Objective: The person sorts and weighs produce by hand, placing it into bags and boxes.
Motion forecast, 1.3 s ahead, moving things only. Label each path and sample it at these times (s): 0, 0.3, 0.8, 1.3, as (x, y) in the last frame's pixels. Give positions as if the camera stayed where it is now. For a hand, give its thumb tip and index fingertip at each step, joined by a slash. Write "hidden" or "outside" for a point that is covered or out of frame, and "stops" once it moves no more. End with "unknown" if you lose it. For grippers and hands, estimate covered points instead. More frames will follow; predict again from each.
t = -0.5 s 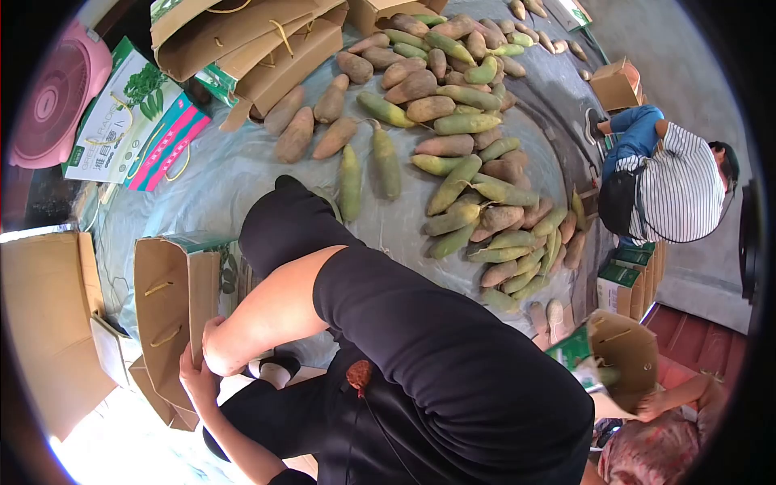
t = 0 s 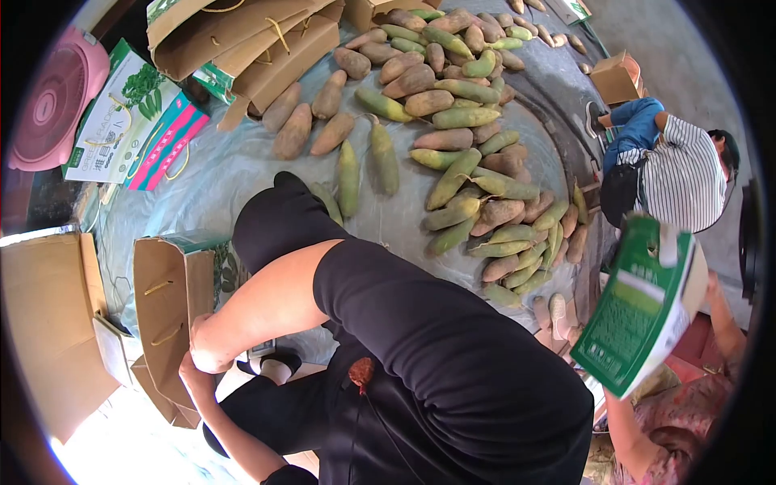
open green and white cardboard gift box with yellow handles: (182, 313) (178, 315) (170, 268) (178, 318)
right hand: (214, 367)/(204, 359) (200, 410)/(192, 401) (153, 369)/(150, 364) (360, 228)/(358, 226)

